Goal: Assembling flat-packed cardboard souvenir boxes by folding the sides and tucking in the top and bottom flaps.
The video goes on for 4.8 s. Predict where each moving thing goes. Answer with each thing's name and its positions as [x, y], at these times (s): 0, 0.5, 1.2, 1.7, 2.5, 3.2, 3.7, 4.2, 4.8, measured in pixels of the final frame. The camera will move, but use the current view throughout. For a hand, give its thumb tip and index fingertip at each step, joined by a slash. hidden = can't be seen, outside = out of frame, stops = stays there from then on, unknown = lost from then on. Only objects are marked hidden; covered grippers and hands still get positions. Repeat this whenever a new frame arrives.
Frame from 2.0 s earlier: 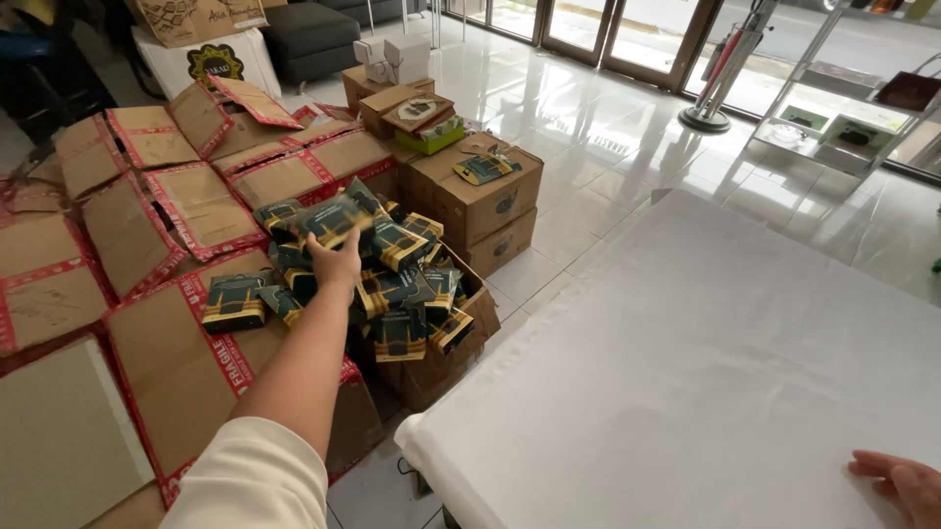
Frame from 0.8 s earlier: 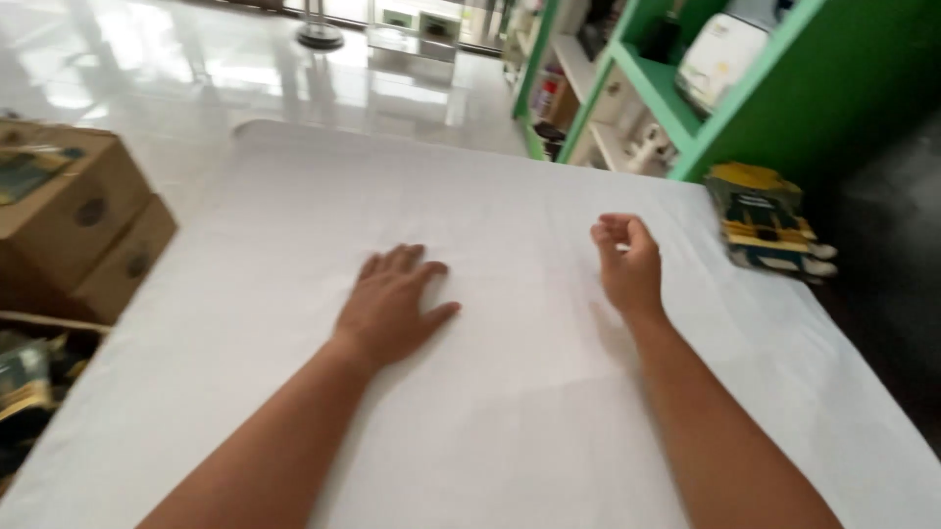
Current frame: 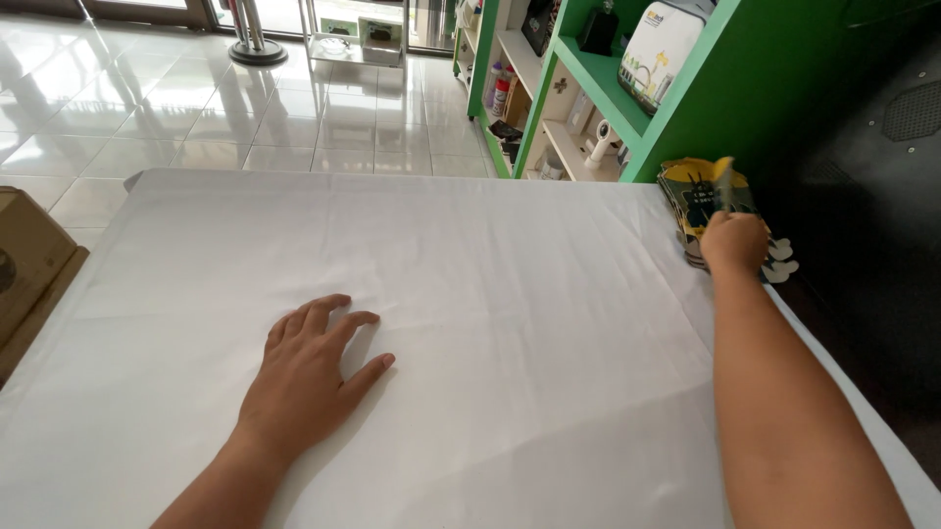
green and gold souvenir box: [725, 197] [791, 110] [336, 359] [382, 325] [379, 360] [358, 390] [365, 386] [360, 367] [330, 430]
left hand: [385, 358]/[375, 323] [376, 345]/[369, 310] [337, 315]/[352, 318] [279, 384]/[306, 287] [344, 351]/[360, 325] [399, 419]/[341, 286] [403, 420]/[347, 282] [407, 378]/[322, 275] [377, 411]/[337, 352]
right hand: [725, 213]/[717, 228] [772, 166]/[779, 175] [452, 335]/[443, 254] [468, 314]/[448, 317] [444, 334]/[436, 294] [417, 374]/[421, 290] [411, 383]/[406, 288] [438, 350]/[476, 273] [420, 355]/[410, 314]

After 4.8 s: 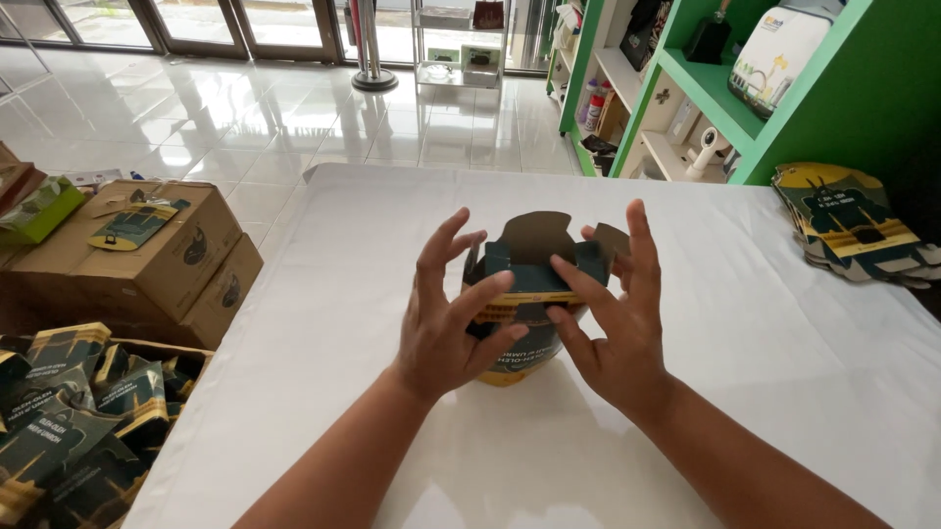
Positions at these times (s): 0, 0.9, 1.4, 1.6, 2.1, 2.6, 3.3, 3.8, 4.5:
left hand: [530, 331]/[511, 275] [489, 281]/[503, 275] [482, 270]/[487, 245] [536, 326]/[544, 285] [518, 318]/[526, 287] [525, 319]/[531, 294] [520, 326]/[527, 311] [525, 327]/[531, 307] [535, 333]/[521, 263]
right hand: [555, 301]/[554, 264] [592, 276]/[580, 264] [568, 318]/[600, 256] [541, 329]/[590, 262] [550, 319]/[561, 287] [549, 323]/[550, 292] [552, 321]/[538, 311] [554, 319]/[562, 302] [603, 266]/[596, 239]

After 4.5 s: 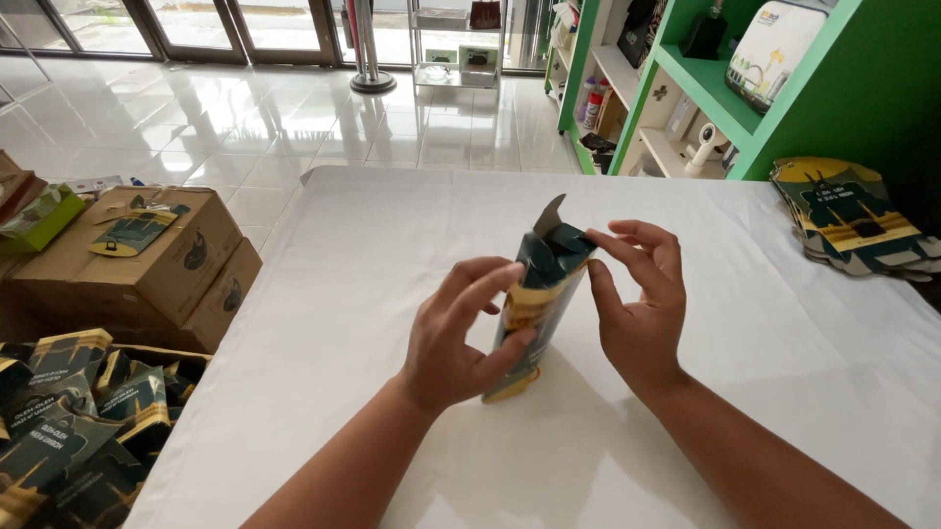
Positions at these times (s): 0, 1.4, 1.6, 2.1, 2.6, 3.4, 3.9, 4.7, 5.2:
green and gold souvenir box: [537, 304] [522, 305] [523, 304] [522, 299] [541, 269] [552, 271] stops
left hand: [530, 332]/[515, 261] [538, 358]/[527, 336] [535, 351]/[523, 330] [548, 344]/[505, 302] [502, 303]/[504, 289] [532, 320]/[526, 302] [538, 322]/[533, 301] [531, 319]/[528, 296] [523, 316]/[523, 298]
right hand: [597, 263]/[591, 237] [564, 335]/[526, 325] [562, 329]/[546, 319] [562, 341]/[536, 319] [530, 302]/[548, 265] [541, 298]/[560, 293] [555, 291]/[565, 289] [553, 294]/[566, 300] [546, 302]/[559, 299]

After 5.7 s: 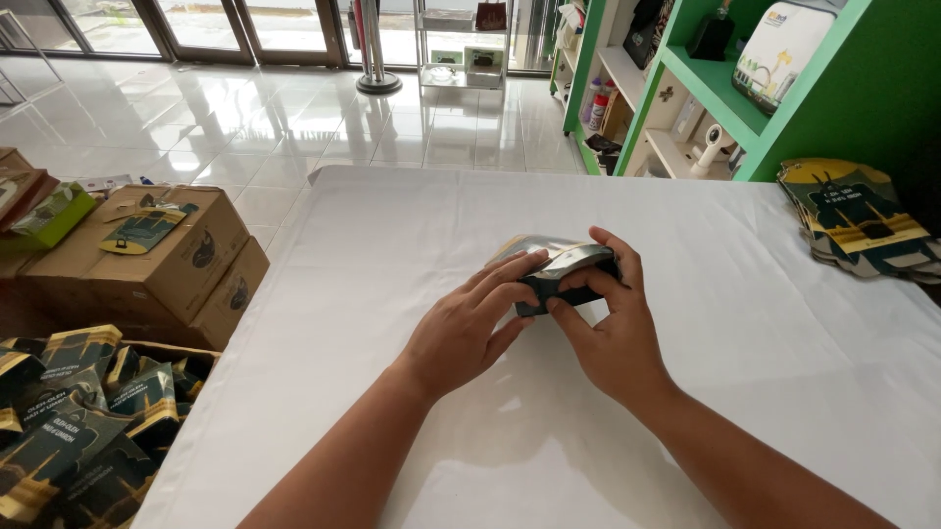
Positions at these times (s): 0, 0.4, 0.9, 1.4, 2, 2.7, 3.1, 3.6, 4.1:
green and gold souvenir box: [556, 272] [547, 278] [522, 256] [528, 272] [533, 286] [536, 291] [533, 287] [542, 261] [534, 267]
left hand: [530, 318]/[532, 302] [536, 320]/[537, 275] [498, 285]/[497, 225] [506, 294]/[519, 248] [518, 306]/[540, 280] [547, 323]/[549, 302] [545, 318]/[539, 301] [513, 297]/[509, 252] [501, 290]/[493, 254]
right hand: [553, 301]/[566, 301] [541, 308]/[544, 290] [598, 281]/[565, 264] [573, 284]/[564, 282] [557, 293]/[554, 277] [556, 305]/[563, 292] [546, 328]/[553, 293] [571, 287]/[573, 254] [573, 290]/[583, 255]

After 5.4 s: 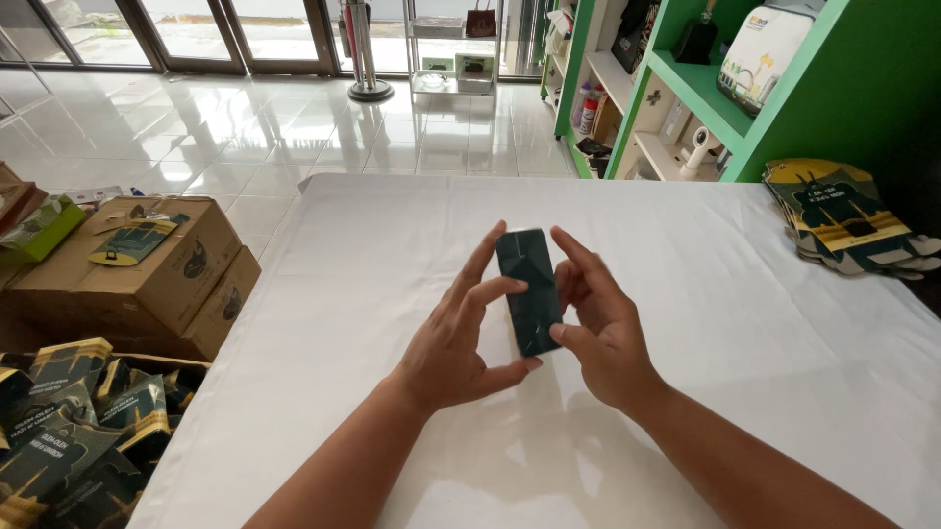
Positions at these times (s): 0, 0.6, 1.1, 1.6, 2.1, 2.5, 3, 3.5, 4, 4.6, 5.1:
green and gold souvenir box: [528, 291] [545, 313] [524, 295] [536, 303] [536, 302] [537, 303] [530, 282] [532, 305] [531, 300] [519, 305] [550, 236]
left hand: [546, 359]/[526, 291] [548, 384]/[547, 323] [533, 356]/[521, 298] [538, 368]/[522, 317] [541, 369]/[525, 318] [550, 374]/[536, 329] [521, 334]/[478, 245] [517, 335]/[508, 284] [518, 330]/[502, 274] [507, 331]/[498, 303] [493, 292]/[478, 266]
right hand: [556, 325]/[559, 236] [575, 289]/[569, 254] [550, 323]/[558, 251] [558, 295]/[578, 280] [553, 304]/[566, 286] [553, 299]/[582, 259] [541, 318]/[578, 253] [550, 328]/[557, 279] [555, 325]/[562, 280] [536, 325]/[538, 290] [513, 328]/[500, 347]

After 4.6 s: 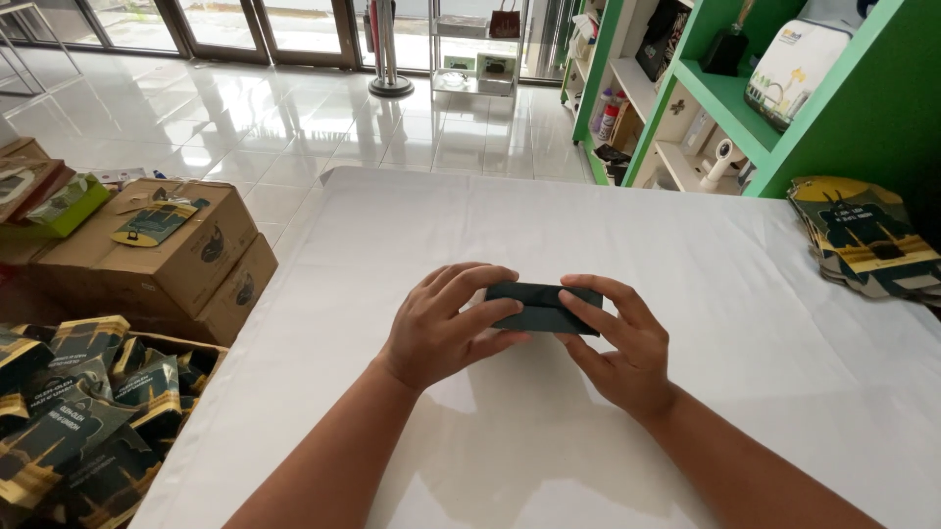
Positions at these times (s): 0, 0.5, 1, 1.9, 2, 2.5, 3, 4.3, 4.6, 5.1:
green and gold souvenir box: [541, 309] [574, 242] [535, 304] [552, 314] [552, 315] [537, 302] [534, 311] [526, 295] [561, 288] [556, 291]
left hand: [528, 335]/[521, 306] [515, 295]/[500, 267] [530, 317]/[496, 258] [563, 359]/[524, 270] [563, 361]/[526, 275] [559, 351]/[507, 256] [509, 311]/[516, 281] [522, 321]/[502, 258] [502, 301]/[521, 271] [525, 317]/[511, 258]
right hand: [556, 330]/[561, 295] [532, 331]/[516, 349] [546, 341]/[562, 283] [623, 261]/[643, 270] [588, 281]/[599, 284] [576, 305]/[584, 276] [580, 313]/[580, 290] [561, 351]/[595, 284] [538, 405]/[522, 328] [547, 390]/[551, 315]

